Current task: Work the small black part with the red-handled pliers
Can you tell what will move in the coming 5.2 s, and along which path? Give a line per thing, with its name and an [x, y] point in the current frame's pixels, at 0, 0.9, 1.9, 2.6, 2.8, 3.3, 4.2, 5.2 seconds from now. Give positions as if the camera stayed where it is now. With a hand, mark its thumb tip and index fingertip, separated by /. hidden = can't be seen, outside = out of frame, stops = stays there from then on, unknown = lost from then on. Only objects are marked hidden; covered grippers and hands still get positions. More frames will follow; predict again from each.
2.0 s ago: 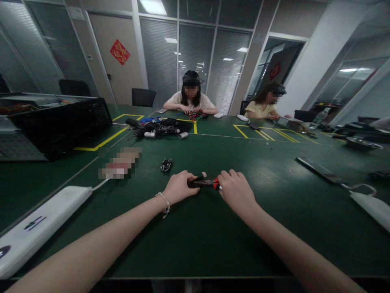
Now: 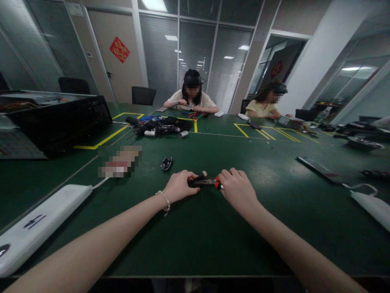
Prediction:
red-handled pliers: [217, 183] [218, 182] [228, 178] [229, 171] [229, 171] [230, 171] [235, 164] [235, 164]
right hand: [224, 184]/[221, 180] [224, 184]/[222, 180] [232, 183]/[229, 178] [224, 174]/[226, 167] [223, 175]/[226, 167] [224, 175]/[226, 167] [214, 179]/[211, 180] [211, 176]/[206, 174]

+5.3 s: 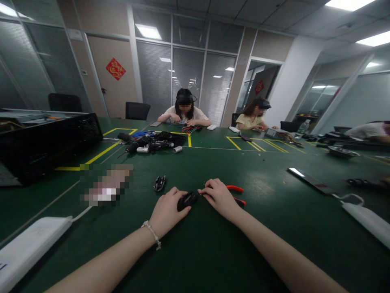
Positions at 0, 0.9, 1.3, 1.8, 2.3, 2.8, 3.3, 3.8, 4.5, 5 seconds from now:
red-handled pliers: [232, 190] [232, 190] [224, 191] [223, 191] [223, 190] [225, 177] [228, 175] [232, 181] [230, 181] [228, 182]
right hand: [206, 195]/[202, 193] [215, 190]/[218, 176] [224, 182]/[231, 190] [228, 187]/[227, 184] [226, 197]/[223, 186] [229, 185]/[227, 175] [234, 172]/[224, 174] [230, 174]/[223, 177] [234, 172]/[223, 175] [228, 181]/[219, 174]

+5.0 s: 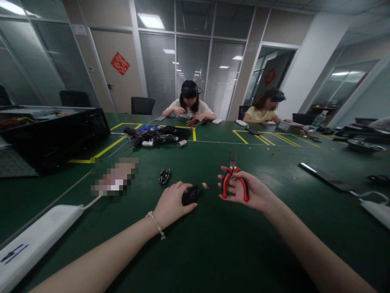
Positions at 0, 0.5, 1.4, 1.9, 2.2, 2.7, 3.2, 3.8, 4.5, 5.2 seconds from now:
red-handled pliers: [233, 176] [231, 179] [219, 185] [210, 193] stops
left hand: [196, 205]/[193, 188] [196, 205]/[193, 187] [198, 208]/[194, 187] [196, 207]/[195, 190] [196, 206]/[195, 190] [196, 206]/[196, 190] [196, 205]/[195, 189] [196, 206]/[195, 190] [197, 208]/[193, 189] [194, 205]/[191, 197]
right hand: [233, 175]/[224, 168] [230, 173]/[220, 173] [220, 189]/[215, 182] [216, 195]/[208, 188] [214, 194]/[209, 185] [214, 195]/[209, 189] stops

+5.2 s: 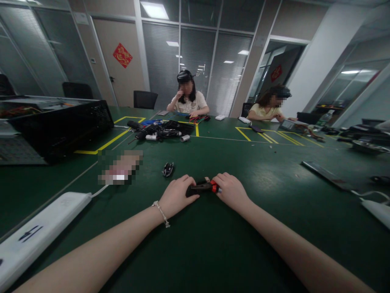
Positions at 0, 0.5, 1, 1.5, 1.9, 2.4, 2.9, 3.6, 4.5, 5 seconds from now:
left hand: [197, 197]/[195, 190] [198, 197]/[196, 190] [199, 199]/[195, 191] [199, 200]/[195, 192] [198, 199]/[198, 190] [198, 198]/[198, 182] [198, 197]/[198, 184] [198, 197]/[198, 186] [198, 196]/[194, 187] [199, 197]/[194, 190]

